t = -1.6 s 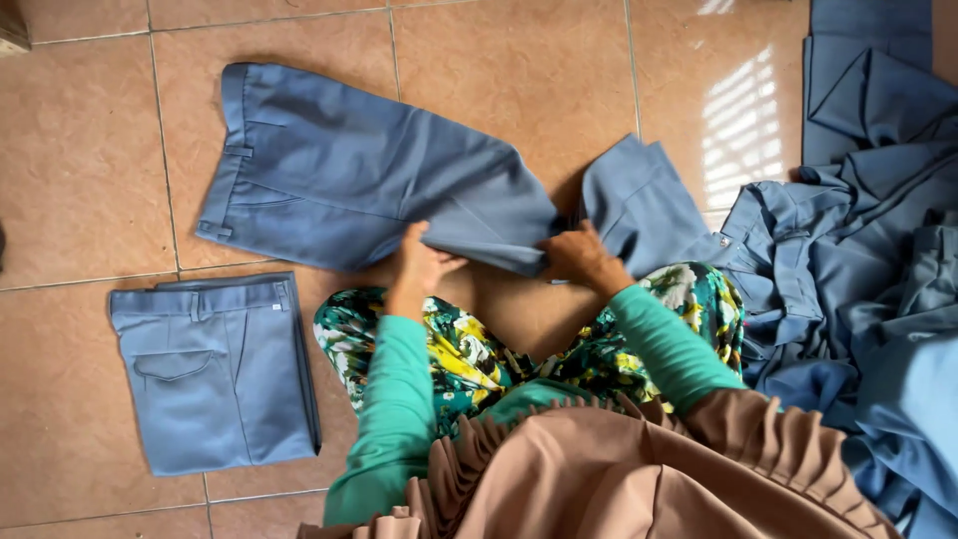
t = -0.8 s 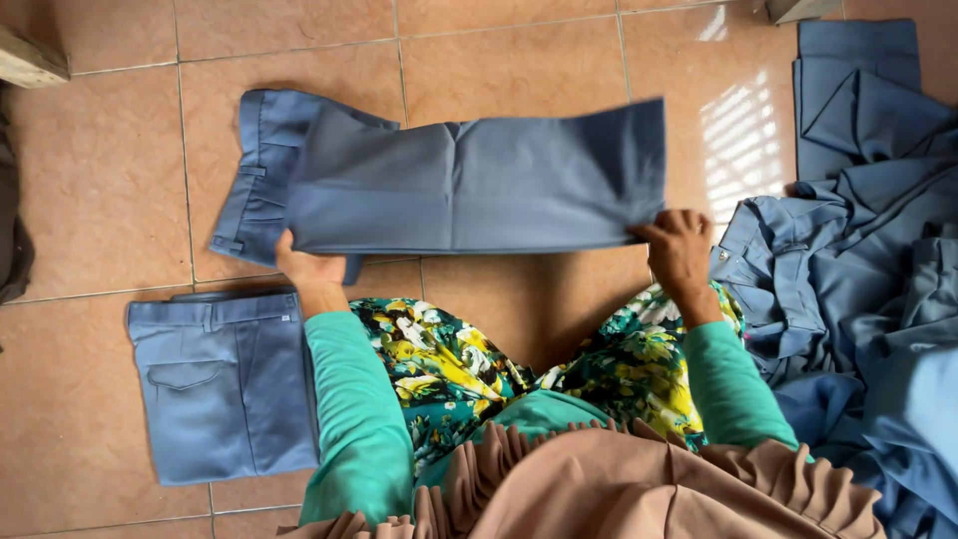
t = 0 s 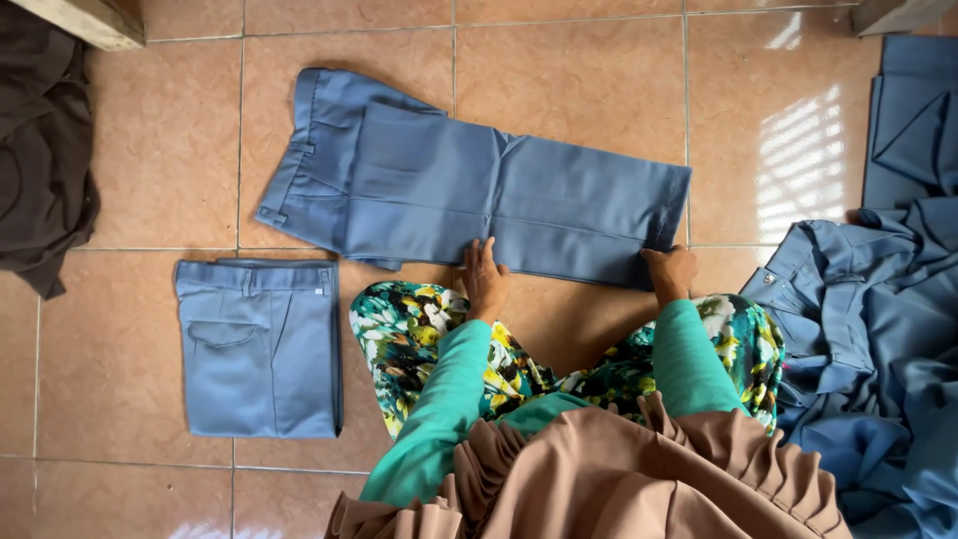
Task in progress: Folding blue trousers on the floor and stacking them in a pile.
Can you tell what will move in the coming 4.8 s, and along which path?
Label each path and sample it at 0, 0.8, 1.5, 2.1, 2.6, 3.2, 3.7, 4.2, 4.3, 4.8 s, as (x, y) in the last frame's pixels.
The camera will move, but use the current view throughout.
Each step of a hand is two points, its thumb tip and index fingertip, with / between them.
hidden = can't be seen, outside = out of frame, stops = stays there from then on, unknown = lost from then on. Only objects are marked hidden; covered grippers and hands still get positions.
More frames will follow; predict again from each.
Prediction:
blue trousers: (479, 187) (568, 200) (486, 185) (530, 206) (561, 211) (546, 214) (551, 221) (486, 241) (482, 240) (566, 216)
left hand: (499, 265)/(491, 236) (622, 285)/(627, 267) (485, 240)/(468, 215) (541, 276)/(542, 246) (490, 235)/(501, 230) (465, 266)/(451, 245) (495, 275)/(472, 265) (477, 257)/(464, 247) (506, 234)/(486, 221) (554, 293)/(552, 327)
right hand: (644, 251)/(667, 252) (818, 186)/(833, 144) (651, 254)/(671, 238) (696, 235)/(701, 213) (578, 222)/(599, 187) (575, 315)/(588, 264) (588, 314)/(598, 255) (558, 310)/(545, 281) (549, 301)/(544, 291) (582, 284)/(571, 290)

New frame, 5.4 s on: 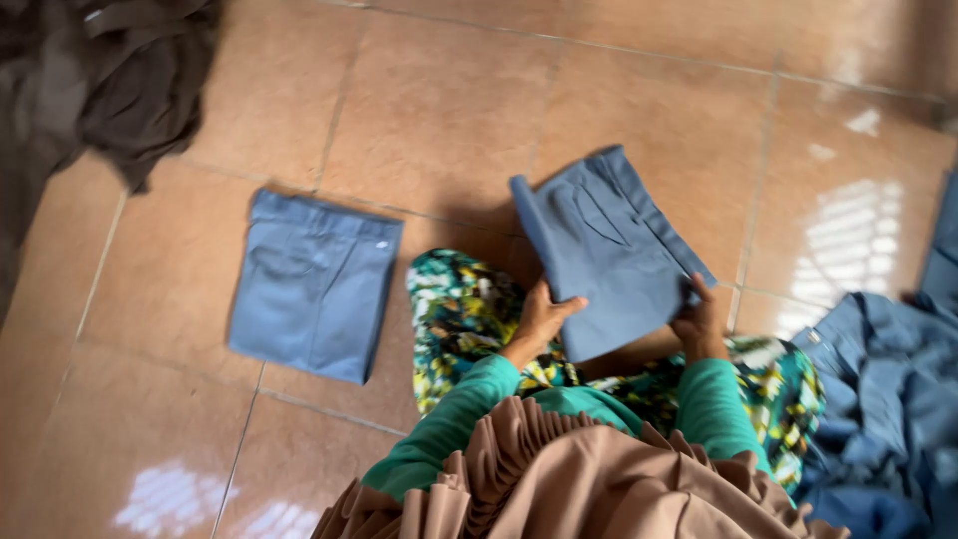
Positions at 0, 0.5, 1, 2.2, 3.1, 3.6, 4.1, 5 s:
blue trousers: (614, 255) (476, 204) (300, 282) (318, 297) (399, 248) stops
left hand: (586, 297)/(563, 271) (407, 247)/(391, 225) (326, 357)/(298, 355) (348, 384)/(317, 389) (344, 249)/(309, 234) (434, 210)/(408, 186) (508, 204)/(490, 177) (866, 367)/(879, 328)
right hand: (694, 263)/(677, 275) (557, 138)/(561, 135) (388, 218)/(398, 217) (407, 254)/(397, 226) (379, 253)/(366, 218) (457, 214)/(458, 177) (532, 214)/(542, 176) (874, 377)/(924, 362)

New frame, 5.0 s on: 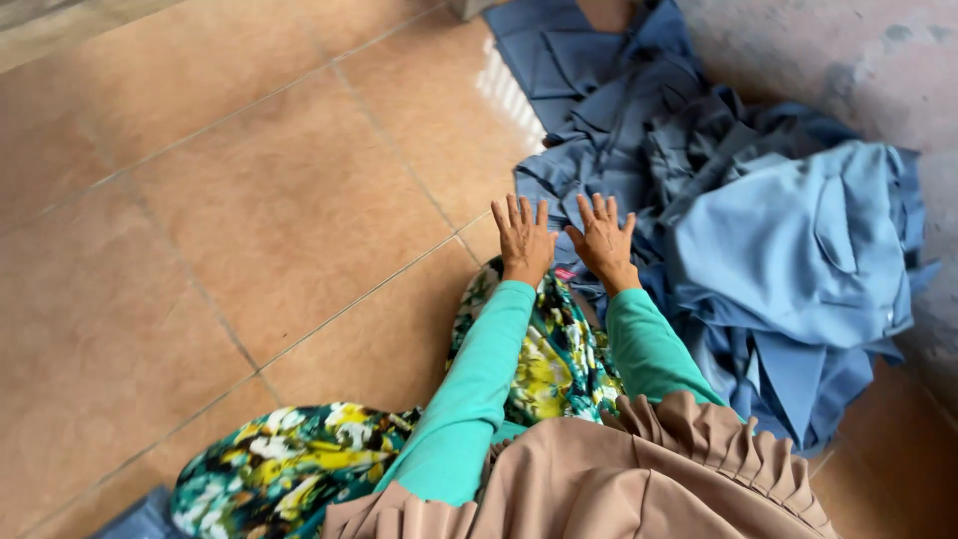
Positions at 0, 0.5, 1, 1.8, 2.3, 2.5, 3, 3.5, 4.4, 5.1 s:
blue trousers: (790, 252) (793, 234) (778, 273) (763, 275) (732, 276) (730, 271) (717, 279) (656, 281) (635, 282) (574, 255)
left hand: (556, 233)/(540, 201) (619, 233)/(600, 214) (576, 258)/(565, 240) (609, 284)/(565, 219) (547, 283)/(564, 235) (527, 267)/(537, 231) (594, 408)/(603, 369) (470, 335)/(470, 333) (464, 302)/(464, 302) (361, 256)/(326, 241)
right hand: (570, 228)/(581, 195) (649, 242)/(649, 218) (691, 293)/(708, 271) (611, 305)/(608, 255) (605, 331)/(603, 280) (709, 317)/(724, 280) (716, 327)/(719, 327) (583, 286)/(569, 267) (524, 346)/(521, 322) (456, 285)/(437, 259)

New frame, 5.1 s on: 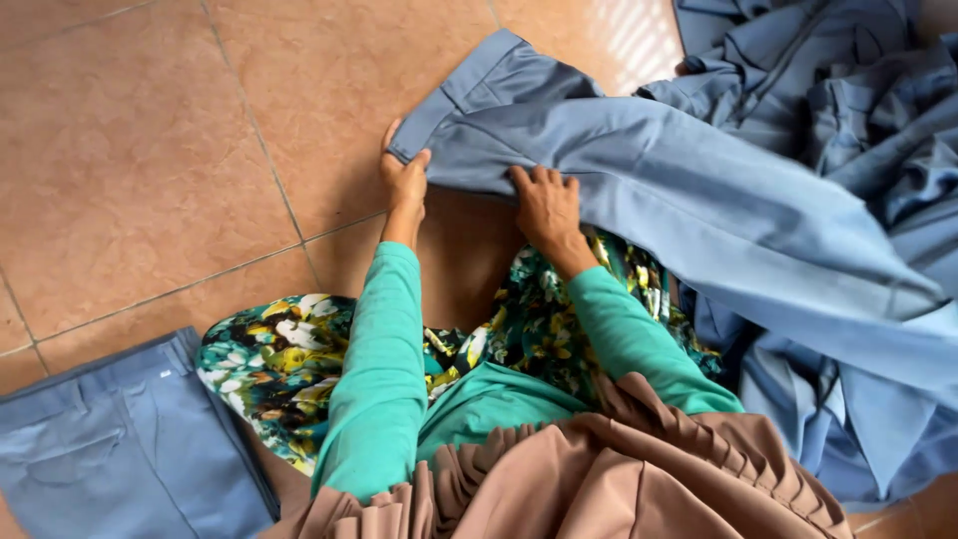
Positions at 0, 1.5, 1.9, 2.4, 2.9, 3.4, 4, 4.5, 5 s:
blue trousers: (689, 202) (465, 167) (384, 171) (347, 186) (294, 176) (186, 109) (307, 173) (298, 171) (296, 165)
left hand: (432, 147)/(399, 121) (368, 200)/(392, 212) (225, 228)/(245, 237) (351, 222)/(376, 243) (245, 182)/(275, 176) (66, 123)/(103, 101) (357, 233)/(354, 231) stops
right hand: (527, 209)/(515, 173) (460, 235)/(450, 211) (499, 216)/(483, 203) (475, 225)/(461, 211) (503, 198)/(500, 176) (508, 75)/(488, 53) (547, 144)/(553, 127) (526, 125)/(540, 115) (547, 167)/(555, 159)

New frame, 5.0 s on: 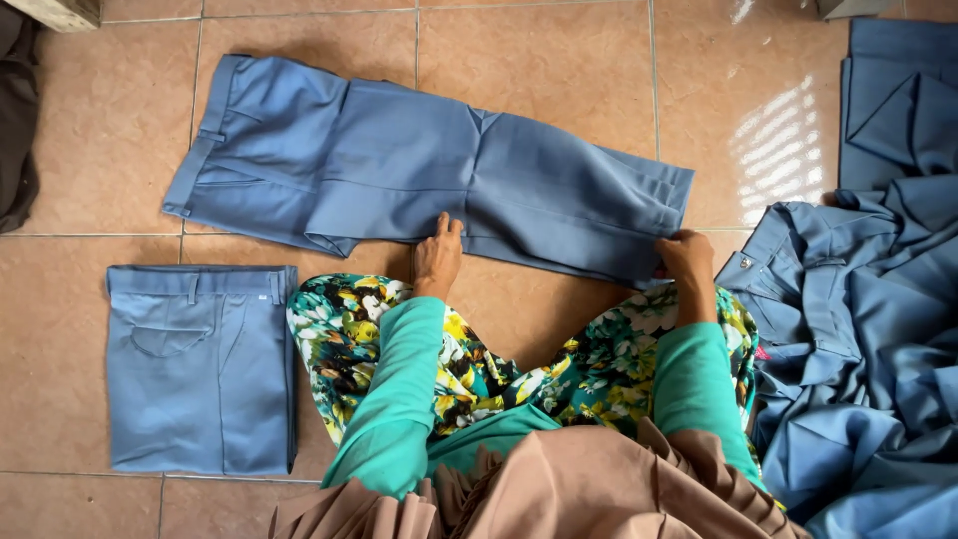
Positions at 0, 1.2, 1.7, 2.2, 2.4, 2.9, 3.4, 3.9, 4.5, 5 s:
blue trousers: (434, 168) (441, 173) (448, 170) (553, 206) (518, 196) (436, 186) (434, 186) (503, 206) (485, 201) (522, 195)
left hand: (455, 245)/(457, 231) (464, 257)/(462, 242) (472, 266)/(473, 231) (596, 300)/(619, 261) (567, 248)/(582, 233) (453, 226)/(442, 207) (432, 244)/(431, 226) (506, 291)/(514, 258) (573, 301)/(566, 308) (508, 274)/(516, 265)
right hand: (654, 243)/(664, 239) (652, 229)/(692, 222) (675, 199)/(686, 200) (880, 179)/(873, 153) (706, 152)/(714, 137) (609, 224)/(620, 202) (616, 243)/(625, 238) (708, 236)/(712, 231) (512, 198)/(515, 168) (584, 253)/(578, 217)

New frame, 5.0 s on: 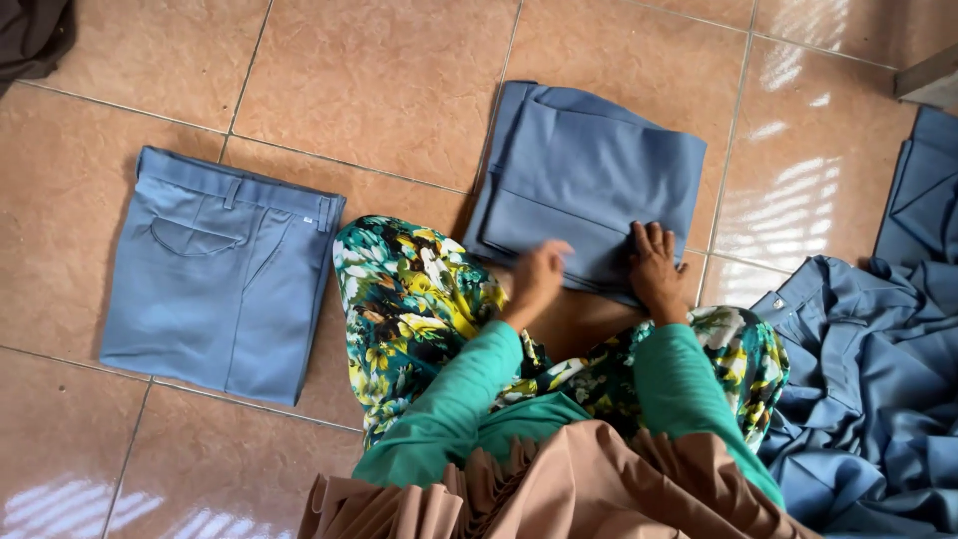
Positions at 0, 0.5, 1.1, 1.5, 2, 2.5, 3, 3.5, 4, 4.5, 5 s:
blue trousers: (587, 187) (614, 201) (603, 204) (579, 208) (526, 169) (572, 187) (564, 212) (488, 190) (176, 262) (218, 273) (194, 273)
left hand: (560, 260)/(570, 253) (527, 222)/(520, 212) (526, 243)/(495, 227) (515, 230)/(513, 224) (602, 160)/(562, 124) (565, 262)/(557, 298) (544, 251)/(525, 240) (421, 203)/(406, 188) (169, 360)/(125, 360) (209, 378)/(173, 386) (242, 272)/(191, 261)
right hand: (633, 259)/(636, 223) (648, 267)/(673, 229) (637, 268)/(660, 230) (574, 321)/(593, 252) (567, 282)/(569, 261) (588, 267)/(596, 258) (633, 240)/(617, 244) (607, 156)/(601, 150) (294, 178)/(312, 159) (319, 218)/(340, 184) (298, 219)/(282, 179)

